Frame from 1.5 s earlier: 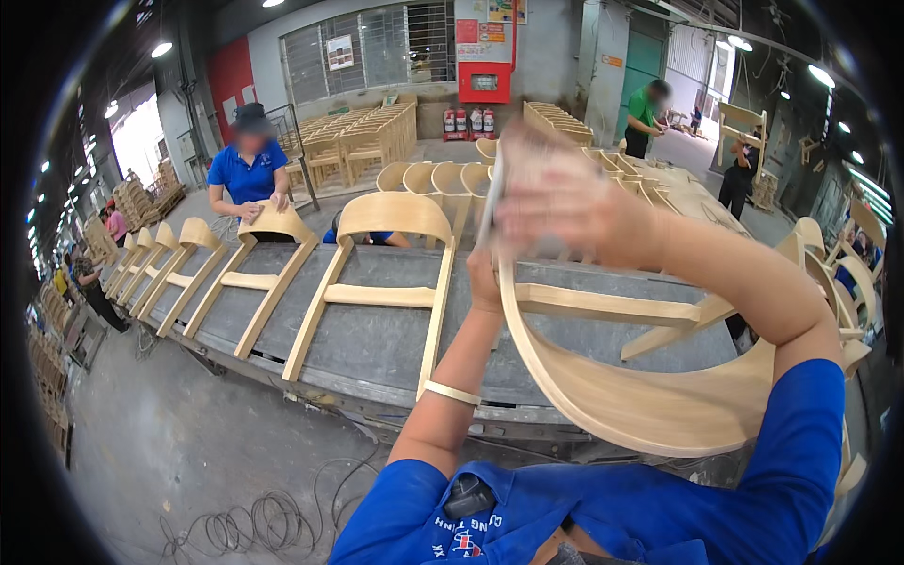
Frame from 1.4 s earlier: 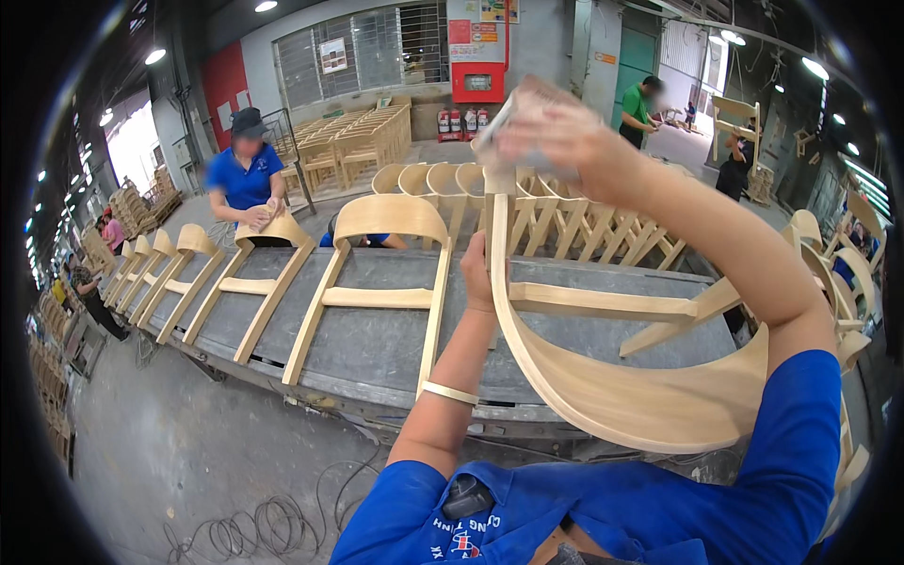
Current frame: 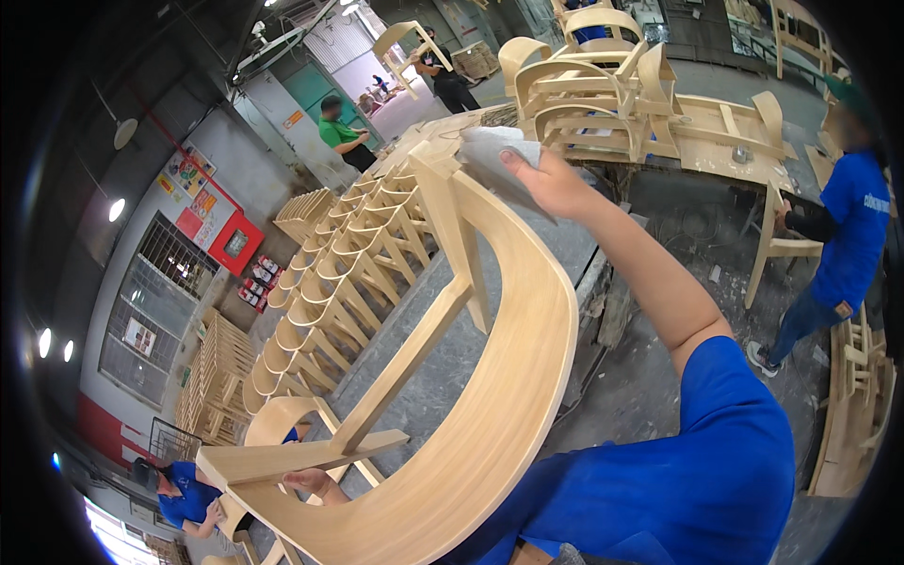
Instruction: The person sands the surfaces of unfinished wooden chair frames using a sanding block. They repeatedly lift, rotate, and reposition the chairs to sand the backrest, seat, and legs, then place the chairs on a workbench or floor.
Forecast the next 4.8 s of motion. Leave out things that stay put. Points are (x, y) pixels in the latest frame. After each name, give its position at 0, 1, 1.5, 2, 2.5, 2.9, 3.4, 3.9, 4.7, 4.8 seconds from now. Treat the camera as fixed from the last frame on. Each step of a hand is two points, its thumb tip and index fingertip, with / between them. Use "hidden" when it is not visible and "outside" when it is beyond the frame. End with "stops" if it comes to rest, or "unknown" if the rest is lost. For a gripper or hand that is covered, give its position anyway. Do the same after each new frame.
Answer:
wooden chair back frame: (473, 388) (431, 378) (417, 320) (404, 307) (359, 313) (370, 326) (354, 334) (344, 294) (330, 231) (328, 219)
folded grey sandpaper: (497, 161) (481, 169) (462, 161) (501, 203) (517, 288) (485, 393) (342, 408) (397, 217) (461, 304) (457, 302)
left hand: (278, 480)/(283, 452) (288, 390)/(289, 371) (297, 358)/(297, 345) (296, 348)/(294, 340) (275, 369)/(273, 363) (259, 391)/(264, 386) (268, 387)/(269, 381) (292, 356)/(278, 345) (345, 229)/(315, 231) (353, 216)/(320, 218)
right hand: (501, 153)/(488, 148) (464, 212)/(432, 175) (438, 212)/(414, 175) (492, 234)/(468, 218) (534, 318)/(520, 292) (501, 415)/(497, 402) (360, 420)/(350, 409) (401, 210)/(396, 197) (467, 320)/(466, 297) (456, 329)/(448, 292)

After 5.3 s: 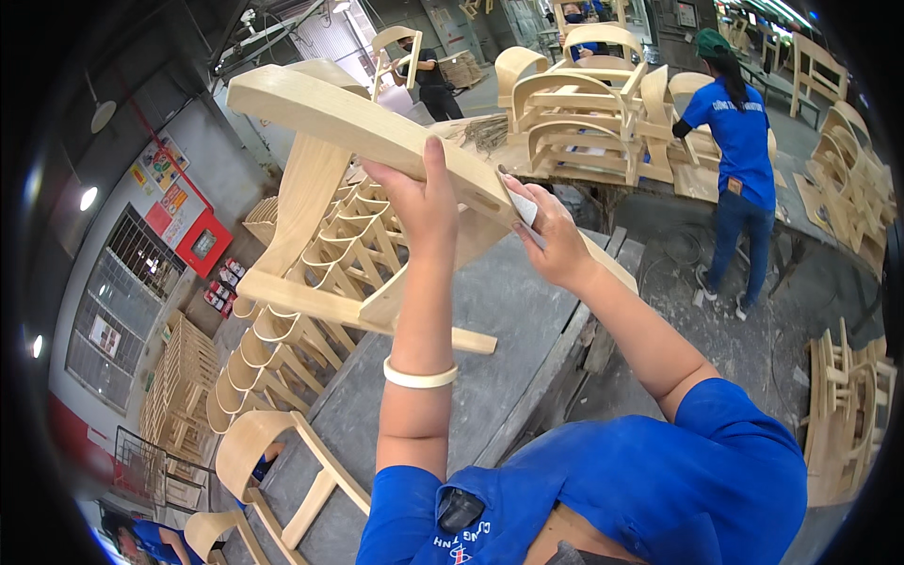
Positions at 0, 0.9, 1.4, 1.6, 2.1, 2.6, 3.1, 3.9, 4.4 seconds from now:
wooden chair back frame: (353, 191) (355, 197) (362, 220) (385, 202) (396, 195) (403, 200) (407, 192) (411, 183) (405, 180)
folded grey sandpaper: (521, 209) (532, 210) (521, 257) (531, 254) (552, 147) (573, 99) (574, 148) (557, 117) (564, 143)
left hand: (434, 146)/(375, 137) (234, 375)/(236, 367) (235, 323)/(191, 328) (306, 152)/(276, 135) (324, 131)/(292, 163) (337, 125)/(306, 157) (339, 119)/(311, 150) (336, 119)/(309, 148) (343, 116)/(314, 149)
right hand: (518, 225)/(510, 178) (521, 220)/(516, 196) (511, 262)/(503, 241) (522, 262)/(514, 238) (524, 150)/(547, 100) (552, 126)/(567, 80) (554, 142)/(563, 101) (538, 134)/(546, 91) (545, 148)/(554, 104)

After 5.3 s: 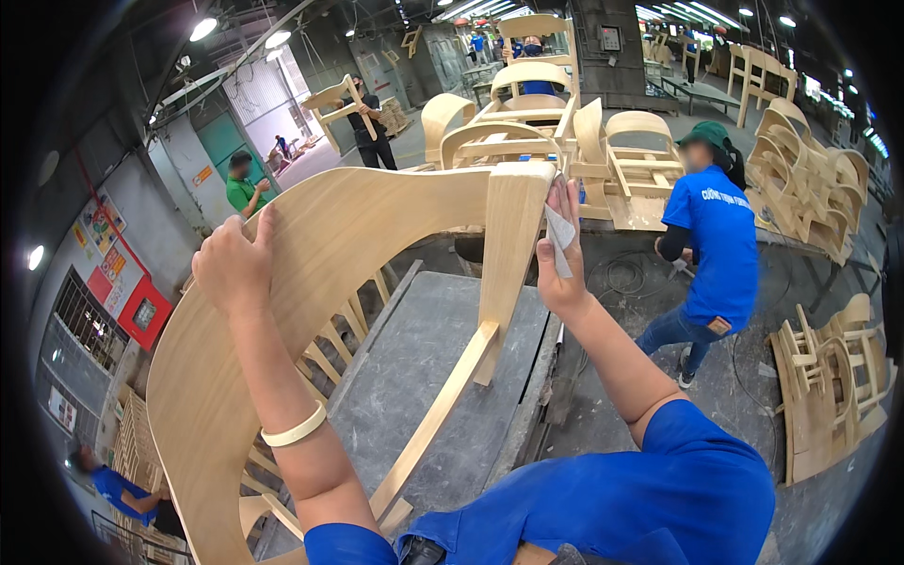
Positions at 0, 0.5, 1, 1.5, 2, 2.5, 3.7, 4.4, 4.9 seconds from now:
wooden chair back frame: (339, 282) (340, 276) (334, 314) (290, 357) (297, 335) (258, 356) (280, 382) (274, 384) (289, 321)
folded grey sandpaper: (559, 229) (553, 218) (549, 158) (539, 154) (580, 191) hidden (339, 290) (305, 505) (246, 483)
left hand: (269, 207)/(240, 244) (266, 210)/(237, 249) (291, 195)/(260, 228) (307, 185)/(279, 208) (302, 189)/(271, 213) (169, 286)/(130, 285) (192, 438)/(232, 435) (196, 421)/(236, 418) (188, 382)/(220, 386)
right hand: (542, 236)/(549, 189) (535, 228)/(532, 181) (573, 183)/(532, 150) (566, 164)/(534, 143) (576, 188)/(574, 199) (336, 170)/(333, 149) (364, 316)/(335, 291) (324, 538)/(262, 485) (283, 528)/(210, 480)

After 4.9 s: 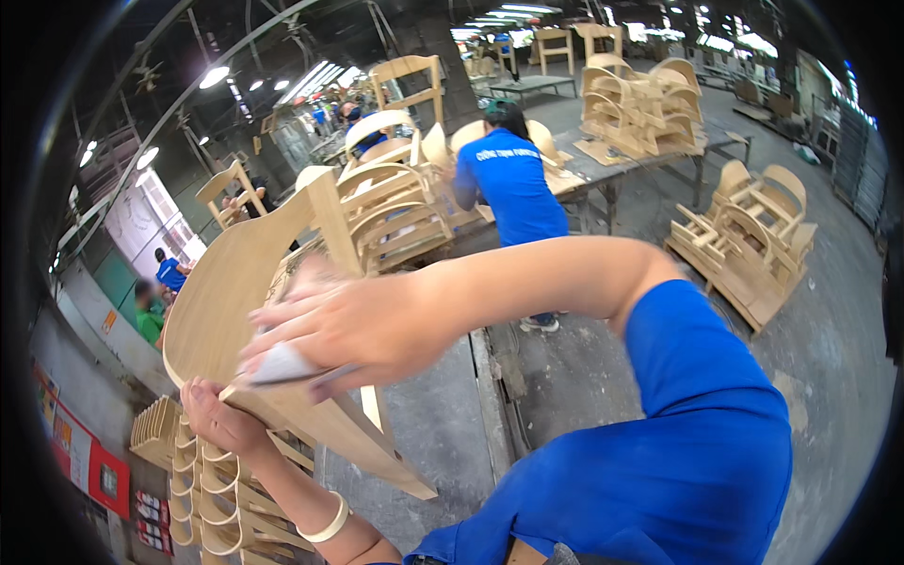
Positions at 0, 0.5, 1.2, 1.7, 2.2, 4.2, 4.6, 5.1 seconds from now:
wooden chair back frame: (275, 304) (261, 337) (263, 335) (251, 338) (222, 377) (296, 459) (295, 453) (332, 466)
folded grey sandpaper: (290, 363) (294, 331) (341, 361) (312, 369) (347, 441) (443, 382) (436, 359) (454, 272)
left hand: (195, 388)/(222, 398) (213, 380)/(225, 383) (206, 369)/(229, 380) (195, 372)/(216, 380) (173, 439)/(197, 443) (458, 470)/(411, 532) (475, 439)/(428, 495) (517, 437)/(482, 484)
right hand: (331, 412)/(252, 385) (309, 384)/(263, 320) (339, 395)/(301, 333) (296, 401)/(262, 341) (363, 474)/(323, 451) (443, 401)/(404, 389) (449, 370)/(410, 375) (486, 286)/(452, 277)

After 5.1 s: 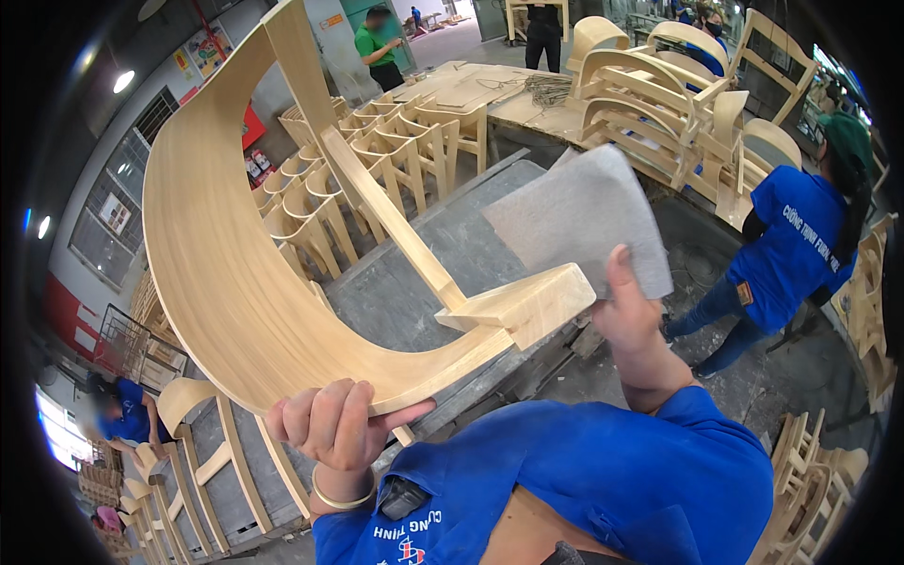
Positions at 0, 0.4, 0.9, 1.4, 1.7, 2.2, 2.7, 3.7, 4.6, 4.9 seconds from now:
wooden chair back frame: (290, 275) (284, 265) (287, 213) (322, 250) (345, 212) (328, 169) (348, 173) (332, 157) (318, 195) (330, 202)
folded grey sandpaper: (586, 223) (552, 230) (348, 240) (322, 152) (314, 141) (323, 152) (312, 159) (310, 160) (581, 104) (536, 272)
left hand: (433, 402)/(363, 395) (439, 387)/(364, 376) (331, 285)/(258, 252) (333, 188)/(312, 214) (327, 164)/(314, 195) (322, 185)/(313, 202) (307, 191)/(302, 215) (307, 192)/(302, 220) (460, 238)/(365, 198) (495, 242)/(455, 204)
right hand: (594, 269)/(583, 225) (539, 282)/(539, 200) (386, 213)/(350, 217) (333, 367)/(288, 361) (347, 405)/(326, 401) (340, 406)/(328, 397) (332, 415)/(328, 411) (453, 166)/(490, 135) (561, 105)/(544, 88) (551, 255)/(525, 242)

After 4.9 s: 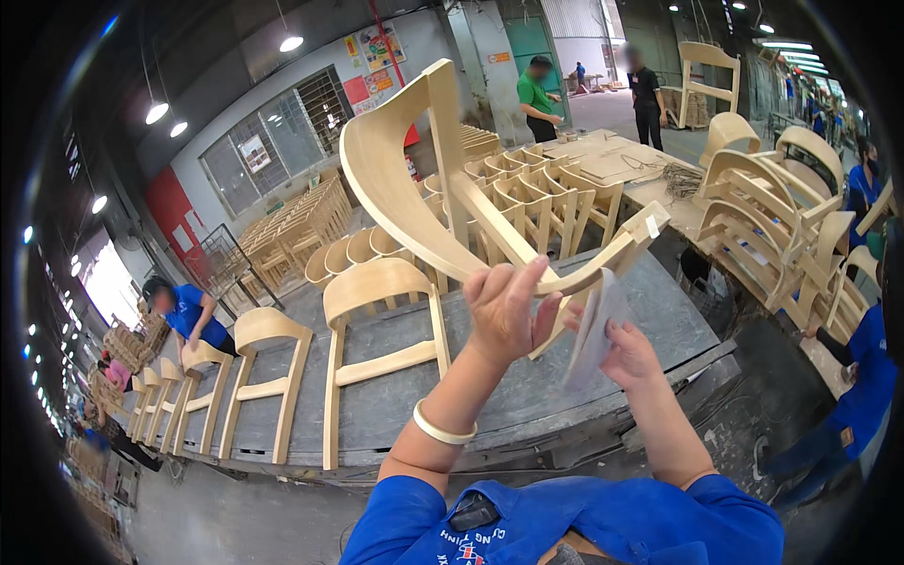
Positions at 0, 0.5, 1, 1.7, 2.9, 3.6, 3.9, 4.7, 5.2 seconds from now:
wooden chair back frame: (459, 226) (465, 309) (522, 408) (830, 474) (609, 500) (623, 475) stops
folded grey sandpaper: (593, 332) (639, 394) (723, 437) hidden (696, 430) (698, 424) (715, 416) (630, 503) (447, 533)
left hand: (560, 291)/(538, 254) (314, 228)/(321, 209) (352, 199)/(397, 173) (647, 294)/(682, 287) (516, 479)/(524, 479) (515, 487)/(519, 497) (554, 560)/outside unknown
right hand: (609, 321)/(593, 306) (664, 363)/(639, 344) (729, 415)/(714, 381) unknown

